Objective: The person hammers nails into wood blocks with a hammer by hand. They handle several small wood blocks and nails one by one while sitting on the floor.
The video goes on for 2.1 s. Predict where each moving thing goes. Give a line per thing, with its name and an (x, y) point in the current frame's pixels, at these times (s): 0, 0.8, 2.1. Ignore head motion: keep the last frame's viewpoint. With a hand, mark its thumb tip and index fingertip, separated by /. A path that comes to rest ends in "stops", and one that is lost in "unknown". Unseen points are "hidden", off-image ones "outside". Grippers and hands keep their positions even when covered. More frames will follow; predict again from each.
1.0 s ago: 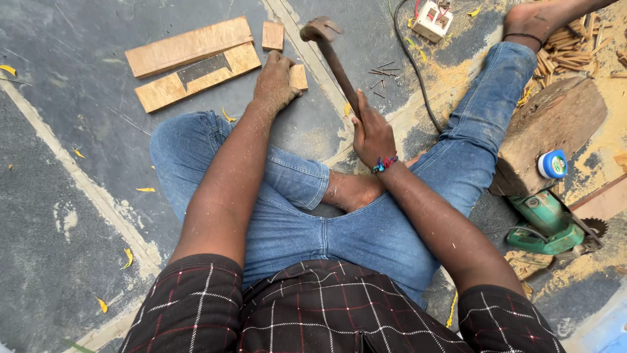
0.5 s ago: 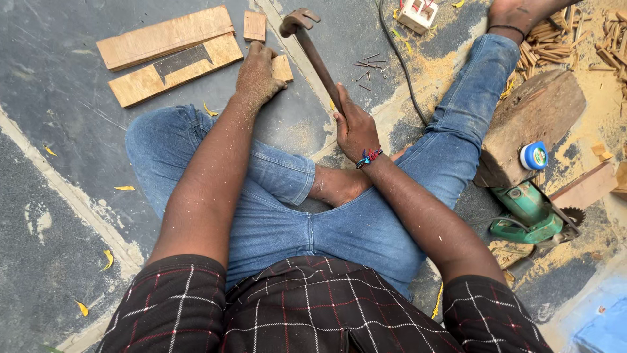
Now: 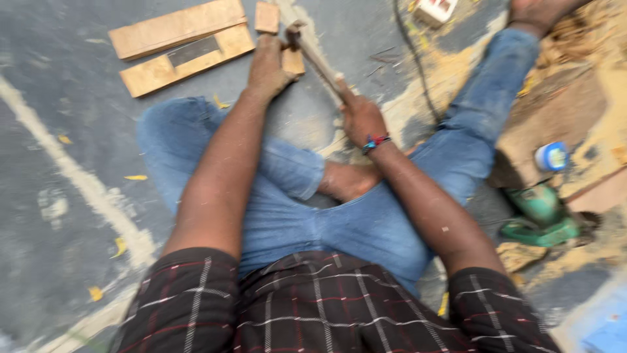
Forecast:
claw hammer with long brown handle: (316, 60) (337, 59) (345, 58)
right hand: (344, 107)/(342, 76) (360, 112)/(361, 78) (363, 108)/(368, 73)

